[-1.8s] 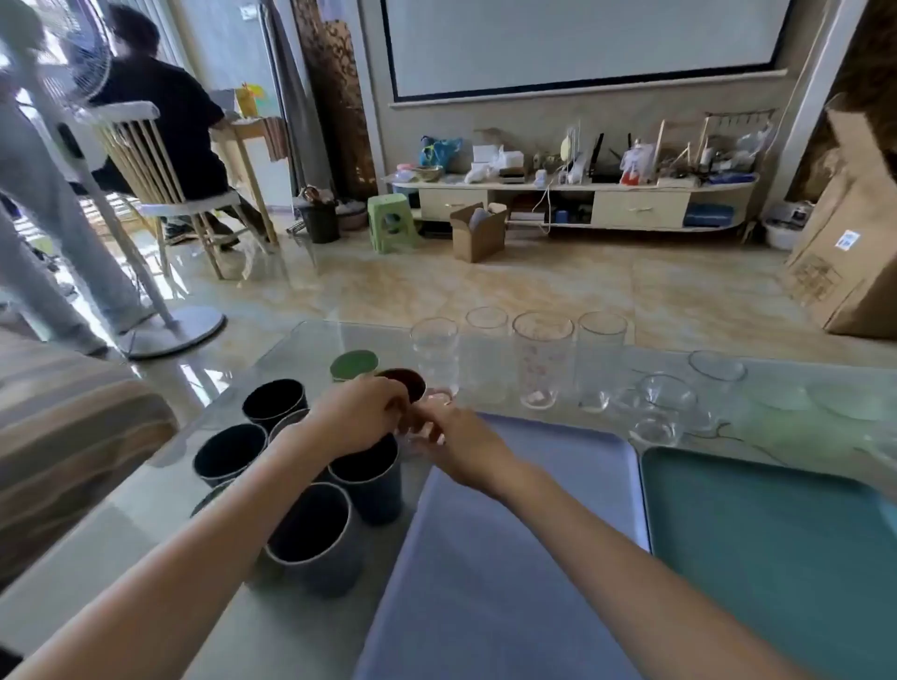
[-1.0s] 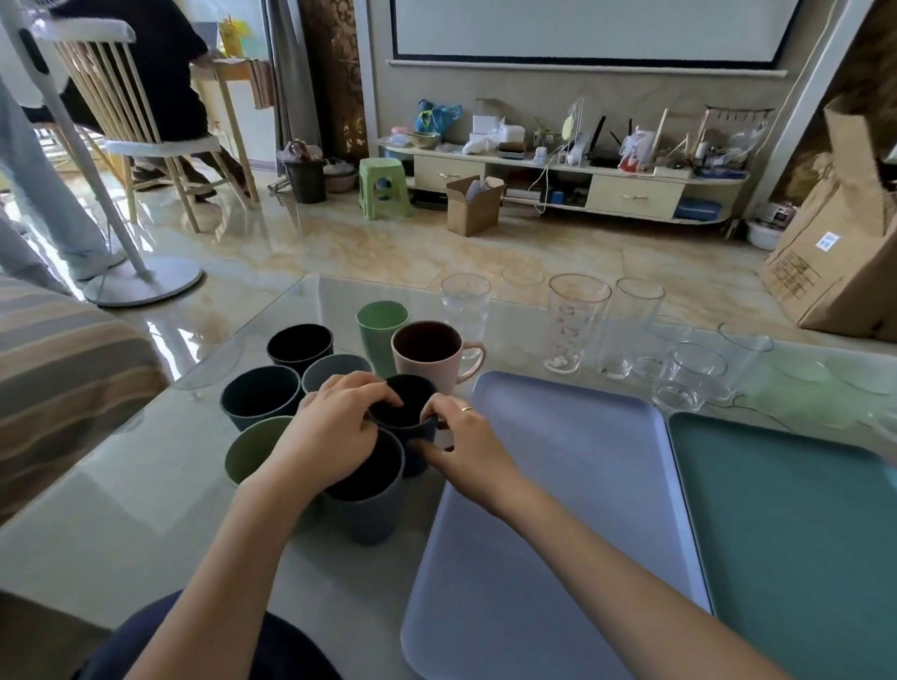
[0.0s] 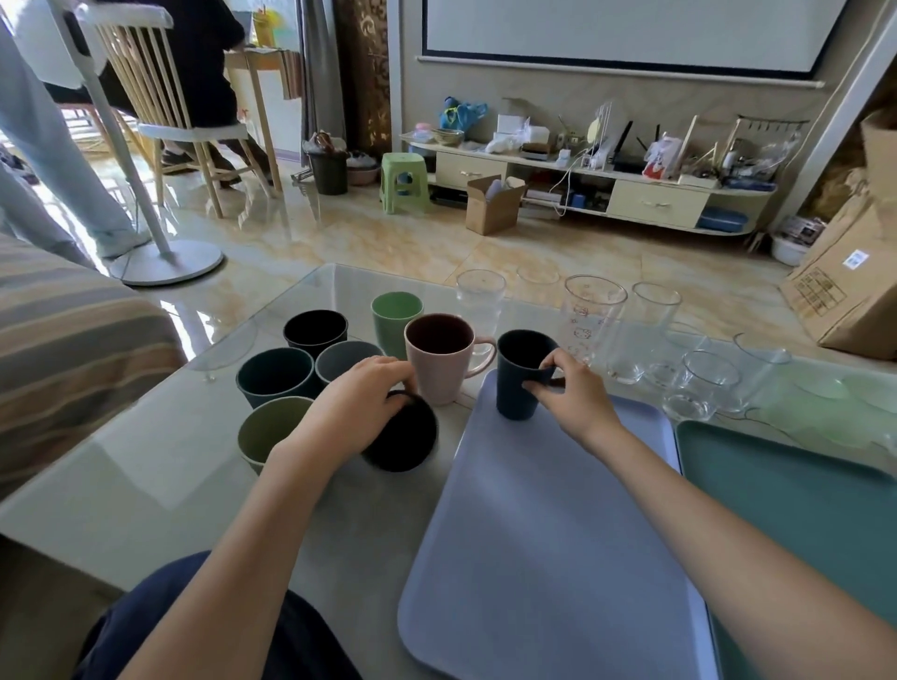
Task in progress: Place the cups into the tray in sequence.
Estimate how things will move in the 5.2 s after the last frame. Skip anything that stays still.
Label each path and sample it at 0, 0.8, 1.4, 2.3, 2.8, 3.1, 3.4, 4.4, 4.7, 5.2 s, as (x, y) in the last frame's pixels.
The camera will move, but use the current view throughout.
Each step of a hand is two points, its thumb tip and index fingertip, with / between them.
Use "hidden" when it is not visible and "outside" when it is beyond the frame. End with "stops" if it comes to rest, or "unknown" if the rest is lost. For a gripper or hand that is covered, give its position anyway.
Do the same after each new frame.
dark blue mug: (523, 373) (530, 353) stops
dark gray cup: (399, 432) (513, 415) (524, 406) stops
gray-green ribbed cup: (343, 362) (343, 362) (366, 376) (399, 396) (497, 462) (504, 475) (508, 476) (502, 465) stops
teal mug: (276, 377) (276, 377) (276, 377) (287, 372) (248, 330) (353, 338) (410, 413) (479, 565) (477, 572) (473, 559)
left hand: (406, 391)/(413, 391) (471, 373)/(475, 381) (382, 347)/(388, 349) (265, 379)/(260, 381) (219, 347)/(197, 329) (299, 325)/(314, 291) (375, 375)/(407, 361) (447, 535)/(479, 508) (448, 533)/(463, 532) (407, 426)/(408, 423)
right hand: (526, 384)/(541, 379) (471, 447)/(517, 397) (507, 430)/(556, 376) (411, 412)/(408, 406) (516, 488)/(510, 470) (520, 500)/(514, 484) (519, 491)/(509, 479) (460, 613)/(503, 506) (460, 627)/(500, 517) (494, 618)/(512, 499)

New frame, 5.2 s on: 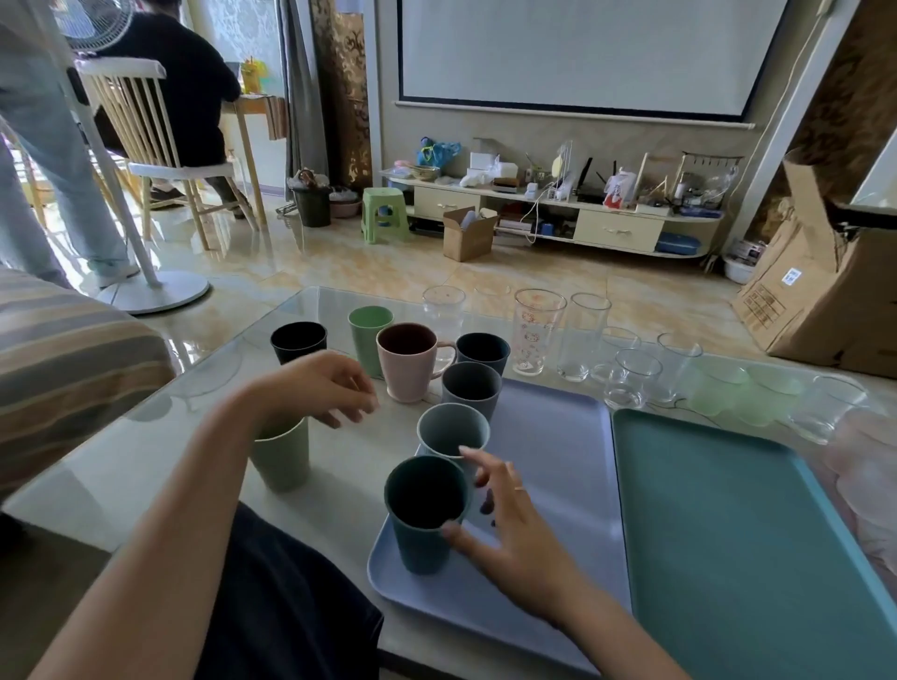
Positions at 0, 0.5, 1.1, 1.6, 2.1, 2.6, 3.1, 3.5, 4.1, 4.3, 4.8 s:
light green cup: (370, 338) (370, 338) (347, 336) (456, 277) (558, 374) (540, 378) (542, 364) stops
black cup: (299, 344) (304, 344) (293, 345) (337, 244) (522, 320) (509, 324) (509, 331) (553, 353) (531, 412) (531, 414) (537, 402)
olive green ribbed cup: (280, 453) (280, 453) (280, 453) (280, 453) (280, 453) (280, 453) (280, 453) (280, 453) (280, 453) (283, 435) (366, 360)
left hand: (374, 402)/(375, 401) (285, 370)/(308, 332) (304, 362)/(302, 354) (337, 252)/(334, 256) (511, 326)/(511, 322) (501, 327)/(498, 325) (501, 333)/(503, 330) (523, 359)/(543, 334) (294, 384)/(336, 366) (261, 409)/(295, 394) (341, 339)/(350, 337)
right hand: (435, 531)/(453, 448) (382, 323)/(378, 293) (370, 314)/(356, 317) (490, 291)/(483, 277) (586, 372)/(572, 364) (559, 379)/(549, 378) (560, 375)/(543, 357) (523, 385)/(557, 347) (508, 446)/(543, 399) (509, 460)/(554, 403) (518, 443)/(569, 382)

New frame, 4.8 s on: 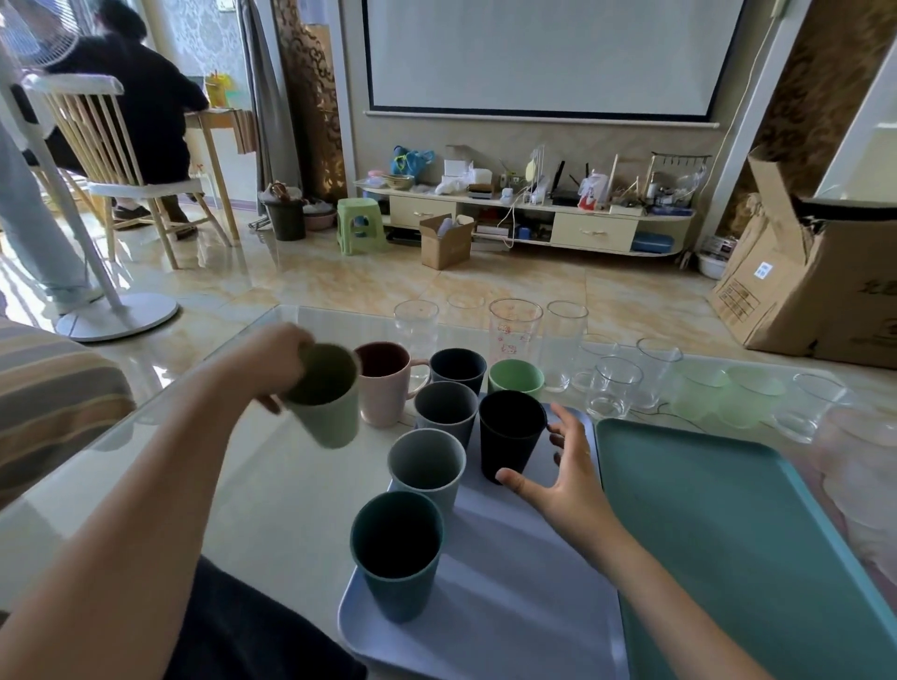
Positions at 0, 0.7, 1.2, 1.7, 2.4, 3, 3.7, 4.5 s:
gray-green ribbed cup: (428, 468) (428, 468) (432, 489) (430, 488) (430, 468) stops
olive green ribbed cup: (324, 394) (529, 489) (512, 497) (509, 498) (509, 482) stops
pink mug: (381, 383) (381, 383) (381, 383) (381, 383) (376, 378) (495, 349) (499, 553) (492, 567)
left hand: (301, 368)/(312, 364) (454, 401)/(443, 406) (479, 471)/(461, 477) (469, 473)/(464, 464) (370, 374)/(369, 378) (475, 367)/(468, 369) (490, 602)/(476, 586) (483, 614)/(474, 581)
right hand: (496, 471)/(547, 400) (492, 536)/(530, 473) (486, 540)/(519, 482) (482, 552)/(525, 470) (563, 467)/(565, 430) (616, 420)/(643, 362) (583, 581)/(573, 601) (571, 596)/(561, 612)

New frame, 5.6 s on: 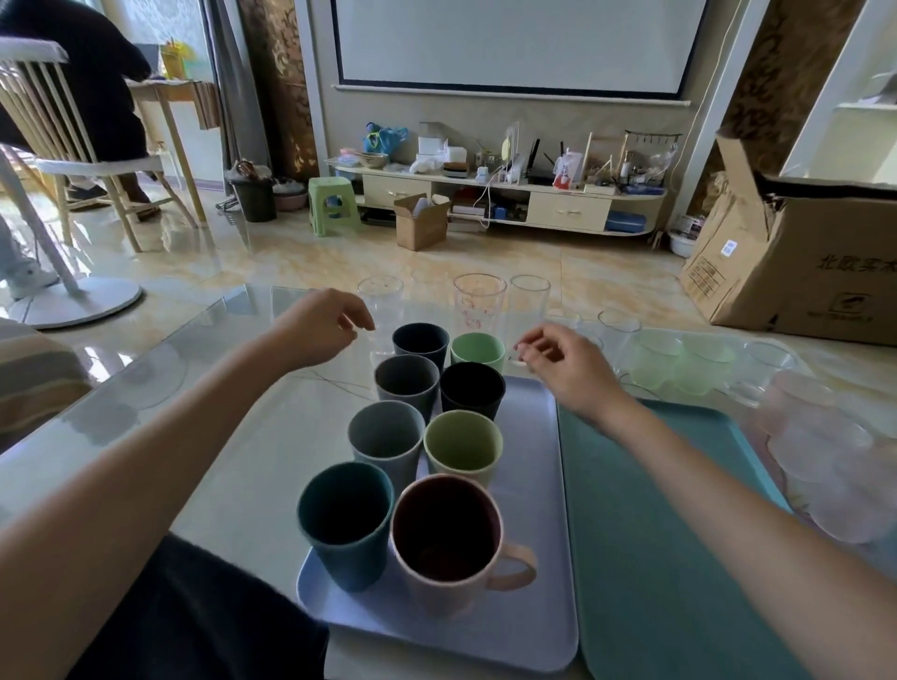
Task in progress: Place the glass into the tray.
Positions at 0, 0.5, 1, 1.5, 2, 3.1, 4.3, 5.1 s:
textured clear glass: (381, 306) (383, 310) (375, 246) (550, 270) (540, 369) (540, 355) stops
tall clear glass: (430, 299) (430, 299) (430, 299) (430, 299) (430, 299) (430, 299) (443, 238) (579, 396)
tall clear glass: (527, 310) (527, 310) (527, 310) (527, 310) (527, 310) (527, 310) (548, 260) (686, 404)
left hand: (351, 329)/(374, 326) (388, 315)/(383, 306) (385, 252)/(373, 250) (548, 284)/(556, 247) (352, 413)/(363, 408) (374, 299)/(379, 285) (460, 246)/(450, 196) (583, 402)/(585, 339)
right hand: (521, 346)/(517, 351) (469, 294)/(468, 285) (458, 288)/(458, 257) (509, 321)/(553, 275) (509, 394)/(536, 364) (524, 297)/(554, 266) (535, 253)/(564, 212) (658, 391)/(697, 323)

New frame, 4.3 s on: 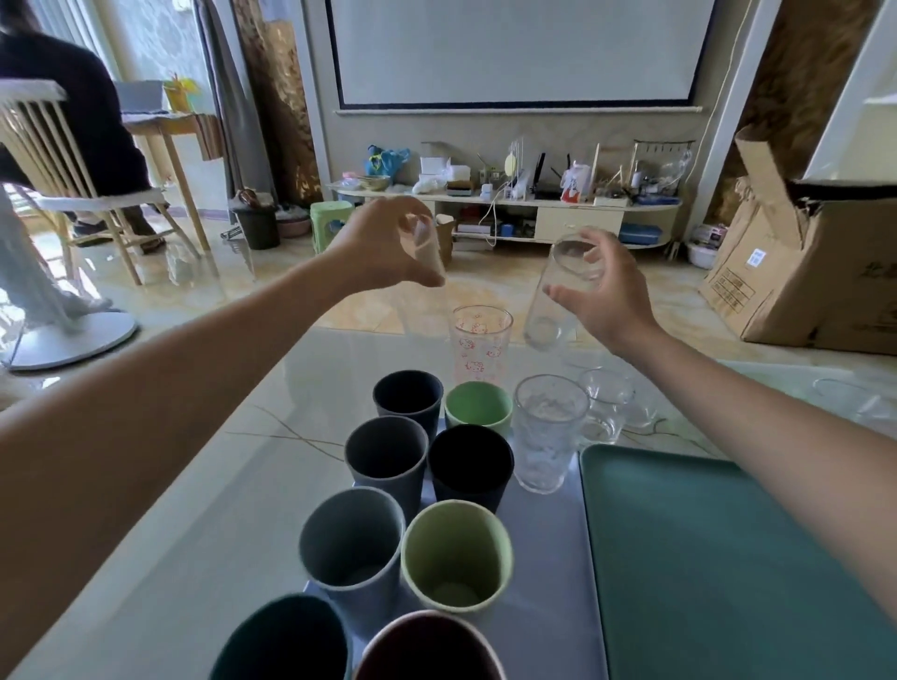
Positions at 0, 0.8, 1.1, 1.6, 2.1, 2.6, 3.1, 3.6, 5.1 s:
tall clear glass: (422, 273) (580, 490) (569, 484) (563, 476) stops
tall clear glass: (562, 292) (799, 524) (749, 582) (711, 598) (648, 617) (592, 629) (587, 627) (591, 631) (580, 605)
large pink-patterned glass: (481, 345) (481, 345) (481, 345) (481, 345) (481, 345) (481, 345) (481, 345) (481, 345) (515, 259)
left hand: (450, 279)/(436, 218) (624, 501)/(620, 404) (602, 491)/(596, 404) (591, 511)/(586, 421) (539, 491)/(555, 387) (470, 518)/(483, 505) (464, 507)/(476, 506) (467, 505)/(474, 508) (516, 273)/(495, 179)
right hand: (545, 284)/(579, 231) (739, 492)/(789, 387) (694, 563)/(739, 460) (656, 579)/(694, 464) (599, 599)/(639, 462) (546, 613)/(585, 473) (532, 622)/(579, 474) (529, 628)/(584, 467) (487, 261)/(549, 187)

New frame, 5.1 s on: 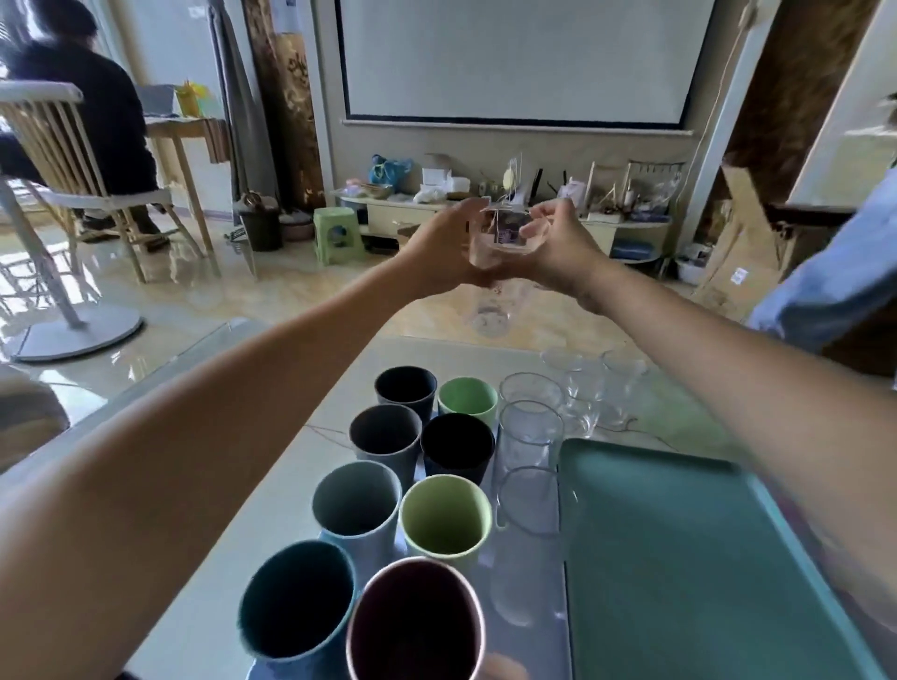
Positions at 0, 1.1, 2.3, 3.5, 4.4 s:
pink mug: (418, 625) (418, 625) (417, 667) outside outside
large pink-patterned glass: (500, 271) outside outside outside (543, 679)
left hand: (501, 282)/(486, 203) (484, 525)/(527, 504) outside/(479, 641) (335, 529)/(343, 528) (306, 560)/(314, 536)
right hand: (477, 272)/(531, 211) outside/(632, 542) outside/(574, 550) outside/(590, 552) outside/(570, 562)

